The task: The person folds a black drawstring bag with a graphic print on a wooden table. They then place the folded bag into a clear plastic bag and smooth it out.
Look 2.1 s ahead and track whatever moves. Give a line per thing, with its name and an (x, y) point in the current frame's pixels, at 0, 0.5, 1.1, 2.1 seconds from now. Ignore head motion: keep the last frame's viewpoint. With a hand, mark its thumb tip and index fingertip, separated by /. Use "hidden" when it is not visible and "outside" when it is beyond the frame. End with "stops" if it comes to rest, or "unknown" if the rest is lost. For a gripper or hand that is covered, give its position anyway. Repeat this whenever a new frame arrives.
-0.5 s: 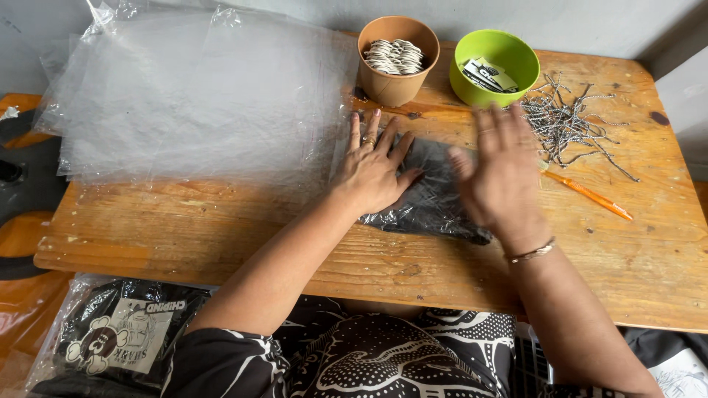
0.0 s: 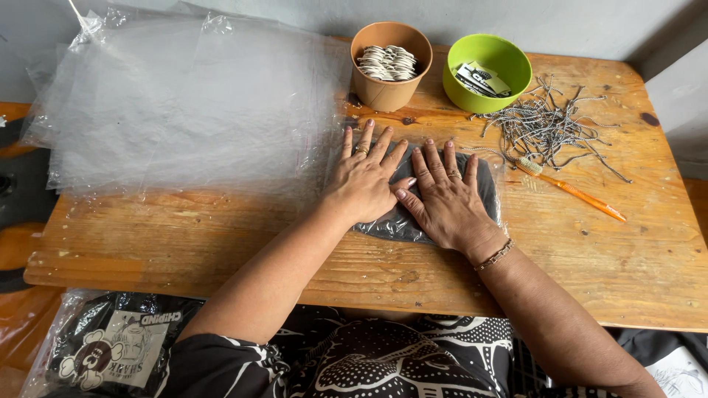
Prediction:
right hand: (395, 195)/(416, 153) (396, 195)/(415, 155) (444, 197)/(453, 163) (435, 189)/(441, 155)

